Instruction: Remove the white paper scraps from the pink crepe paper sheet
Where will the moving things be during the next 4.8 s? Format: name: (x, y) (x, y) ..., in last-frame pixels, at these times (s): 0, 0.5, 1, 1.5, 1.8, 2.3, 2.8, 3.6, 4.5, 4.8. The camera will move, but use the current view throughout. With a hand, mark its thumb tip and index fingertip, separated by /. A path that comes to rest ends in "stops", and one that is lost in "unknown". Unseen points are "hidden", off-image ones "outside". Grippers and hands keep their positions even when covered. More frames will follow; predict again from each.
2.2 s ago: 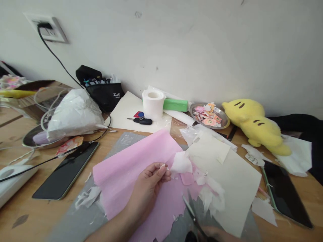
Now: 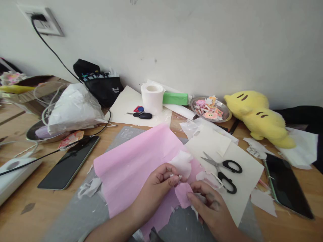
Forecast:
small pink paper square: (184, 194) (185, 194) (186, 193) (188, 190) (187, 189) (188, 189) (188, 191) (188, 190) (185, 183) (182, 181)
left hand: (182, 176)/(177, 177) (183, 180)/(181, 182) (183, 181)/(179, 180) (182, 178)/(186, 185) (181, 181)/(182, 179) (183, 180)/(182, 183) (186, 187)/(191, 191) (185, 186)/(185, 190) (186, 181)/(191, 191) (181, 178)/(181, 188)
right hand: (186, 191)/(186, 198) (187, 189)/(186, 197) (187, 189)/(187, 196) (190, 187)/(190, 196) (190, 187)/(189, 195) (189, 188)/(190, 195) (191, 189)/(190, 198) (189, 188)/(189, 196) (191, 183)/(194, 195) (197, 183)/(195, 198)

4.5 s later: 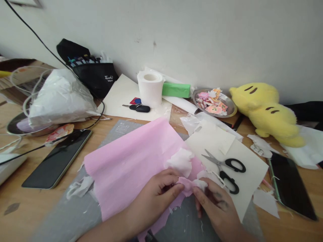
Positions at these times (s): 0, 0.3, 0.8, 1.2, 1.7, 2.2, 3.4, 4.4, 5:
small pink paper square: (186, 186) (182, 184) (181, 180) (175, 172) (169, 174) hidden (183, 195) (187, 195) (184, 201)
left hand: (187, 184)/(192, 194) (181, 180)/(181, 191) (182, 178)/(180, 183) (178, 174)/(175, 177) (176, 171)/(170, 175) unknown
right hand: (192, 186)/(195, 198) (199, 186)/(196, 201) (208, 185)/(200, 176) (188, 199)/(187, 197) (177, 209)/(174, 214) (196, 202)/(193, 208) (192, 199)/(190, 201) (193, 197)/(191, 196) (201, 182)/(198, 179)

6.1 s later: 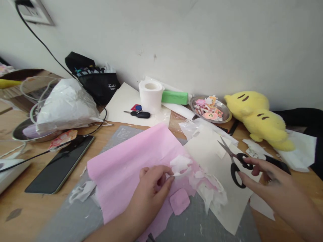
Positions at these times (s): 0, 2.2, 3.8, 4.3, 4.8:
black-handled scissors: (235, 160) (210, 202) hidden hidden (190, 208)
large white tissue piece: (180, 165) (166, 195) (162, 186) (165, 205) (165, 212)
left hand: (170, 178)/(174, 179) (178, 184)/(170, 184) (173, 178)/(171, 163) (182, 196)/(183, 175) (185, 194)/(182, 193)
right hand: (238, 169)/(240, 162) (252, 234)/(186, 231) unknown

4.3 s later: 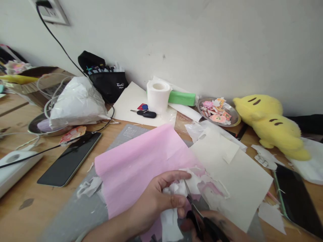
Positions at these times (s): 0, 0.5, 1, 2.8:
large white tissue piece: (172, 210) (171, 217) (174, 223) (174, 224)
left hand: (189, 202)/(189, 179) (191, 199)/(187, 198) (196, 210)/(188, 207) (194, 215)/(185, 210)

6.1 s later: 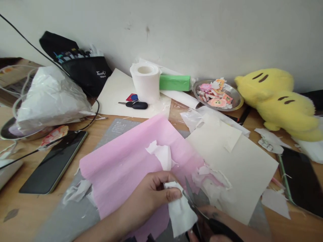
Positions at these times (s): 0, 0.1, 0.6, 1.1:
black-handled scissors: (197, 212) (195, 211) (196, 218) (208, 208)
large white tissue piece: (180, 210) (182, 215) (181, 218) (184, 211)
left hand: (189, 195)/(184, 201) (190, 197)/(184, 203) (191, 202)/(184, 207) (186, 191)/(181, 193)
right hand: outside/(190, 241) outside/(190, 241) outside outside/(207, 236)

